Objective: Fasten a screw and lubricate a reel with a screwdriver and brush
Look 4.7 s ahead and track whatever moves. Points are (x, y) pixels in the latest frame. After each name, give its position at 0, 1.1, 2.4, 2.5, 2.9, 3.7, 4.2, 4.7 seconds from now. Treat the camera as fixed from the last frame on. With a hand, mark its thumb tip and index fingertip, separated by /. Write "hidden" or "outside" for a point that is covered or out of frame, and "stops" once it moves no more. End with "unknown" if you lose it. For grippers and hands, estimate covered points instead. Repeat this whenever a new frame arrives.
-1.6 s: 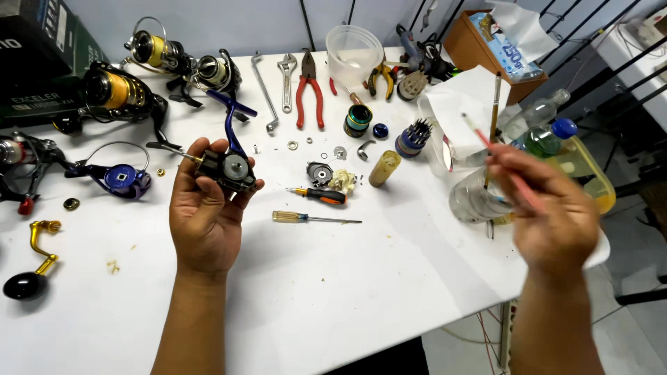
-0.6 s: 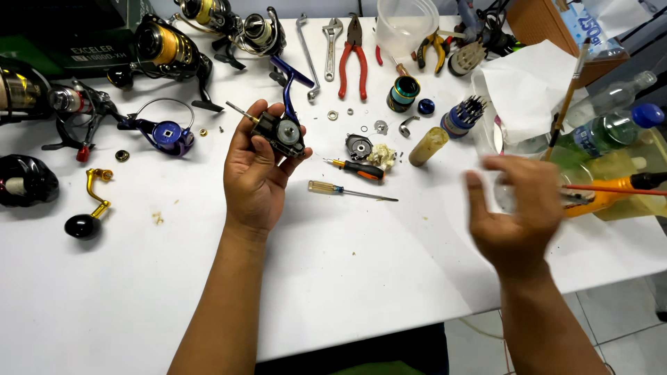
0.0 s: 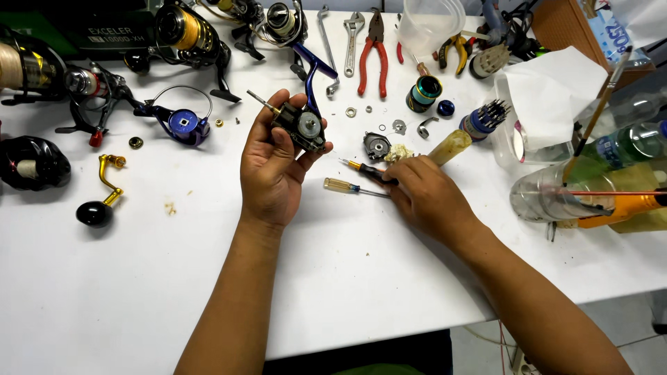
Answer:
blue fishing reel body: (305, 124) (328, 145) (309, 169) (301, 173) (278, 193) (307, 194) (315, 194) (330, 197)
crumpled white tissue: hidden hidden hidden hidden hidden (367, 167) (366, 166) (369, 183)
left hand: (279, 126)/(283, 94) (295, 139)/(303, 120) (288, 152)/(294, 138) (283, 155)/(293, 141) (260, 175)/(267, 157) (283, 176)/(278, 156) (280, 177)/(265, 163) (347, 177)/(357, 163)
right hand: (390, 186)/(388, 176) (441, 142)/(440, 133) (541, 132)/(548, 124) (536, 131)/(555, 123) (557, 81)/(565, 82) (372, 168)/(362, 145) (380, 158)/(365, 143) (377, 172)/(378, 158)

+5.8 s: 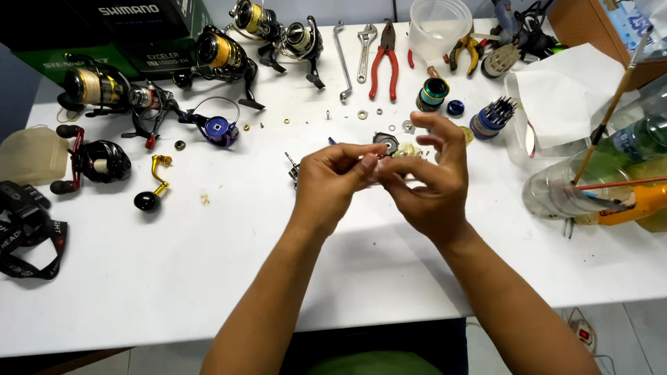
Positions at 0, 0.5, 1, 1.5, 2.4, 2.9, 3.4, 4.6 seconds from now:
blue fishing reel body: (296, 173) (296, 173) (296, 173) (300, 180) (390, 147) (360, 147) (293, 134) (312, 132)
orange and black screwdriver: (386, 168) (386, 168) (386, 168) (386, 168) (386, 168) (386, 168) (384, 161) (372, 195)
crumpled white tissue: (377, 167) hidden hidden hidden hidden (519, 112) hidden hidden
left hand: (378, 154)/(380, 144) (386, 134)/(382, 135) (298, 188)/(287, 143) (324, 203)/(306, 149) (370, 186)/(321, 159) (329, 160)/(345, 150) (288, 147)/(303, 135) (305, 140)/(317, 128)
right hand: (376, 162)/(385, 167) (379, 151)/(378, 136) (539, 112)/(539, 87) (360, 161)/(355, 153) (398, 151)/(385, 140) (427, 128)/(423, 116) (392, 172)/(402, 163) (367, 150)/(382, 126)

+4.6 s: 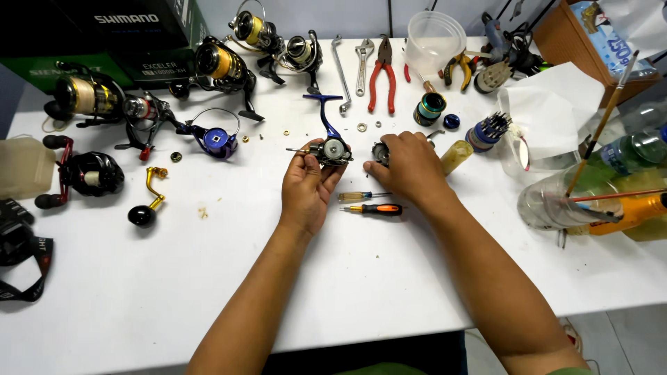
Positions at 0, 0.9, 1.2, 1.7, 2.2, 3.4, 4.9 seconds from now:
blue fishing reel body: (332, 150) (350, 161) (353, 163) (353, 163) (348, 161) (353, 164) (352, 165)
round reel side cover: (381, 153) (385, 165) (376, 169) (398, 160) (392, 140) (375, 162) (365, 166)
left hand: (310, 154)/(320, 141) (326, 164)/(337, 152) (331, 168)/(339, 154) (333, 170)/(338, 155) (327, 169)/(332, 154) (331, 168)/(339, 153) (334, 169)/(341, 154)
right hand: (371, 164)/(384, 140) (367, 185)/(393, 155) (356, 186)/(375, 155) (405, 132)/(394, 144) (400, 143)/(385, 127) (375, 171)/(383, 172) (362, 188)/(380, 170)

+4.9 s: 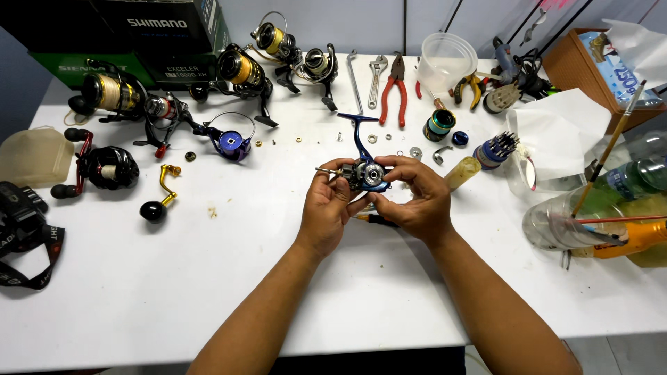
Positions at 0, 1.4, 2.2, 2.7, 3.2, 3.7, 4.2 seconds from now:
blue fishing reel body: (361, 173) (364, 174) (362, 178) (364, 179) (350, 174) (339, 175) (338, 178)
round reel side cover: (373, 175) (375, 177) (370, 180) (417, 149) (406, 151) (397, 154) (393, 159)
left hand: (342, 177)/(349, 163) (343, 176)/(351, 157) (347, 180)/(355, 165) (347, 178)/(355, 164) (336, 171)/(337, 162) (329, 177)/(312, 163) (333, 176)/(303, 162)
right hand: (369, 196)/(387, 180) (370, 197)/(389, 176) (365, 200)/(378, 180) (437, 149)/(418, 131) (426, 154)/(404, 142) (417, 154)/(399, 146) (406, 157)/(391, 157)

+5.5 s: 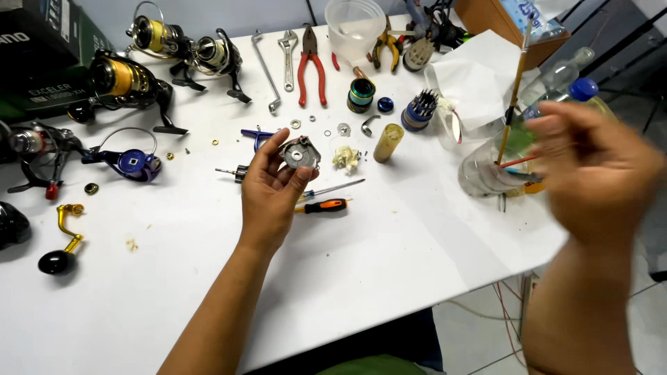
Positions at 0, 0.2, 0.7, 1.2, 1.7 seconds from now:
thin red-handled brush: (521, 160) (521, 160) (586, 133) (480, 100) (465, 96)
round reel side cover: (300, 155) (319, 145) (361, 126) (374, 122) (378, 125)
left hand: (307, 168)/(286, 133) (330, 159)/(314, 128) (368, 133)/(357, 112) (381, 131)/(373, 108) (384, 134)/(377, 110)
right hand: (545, 113)/(542, 112) (606, 121)/(621, 121) (635, 122)/(619, 128) (470, 109)/(503, 91) (463, 101)/(491, 88)

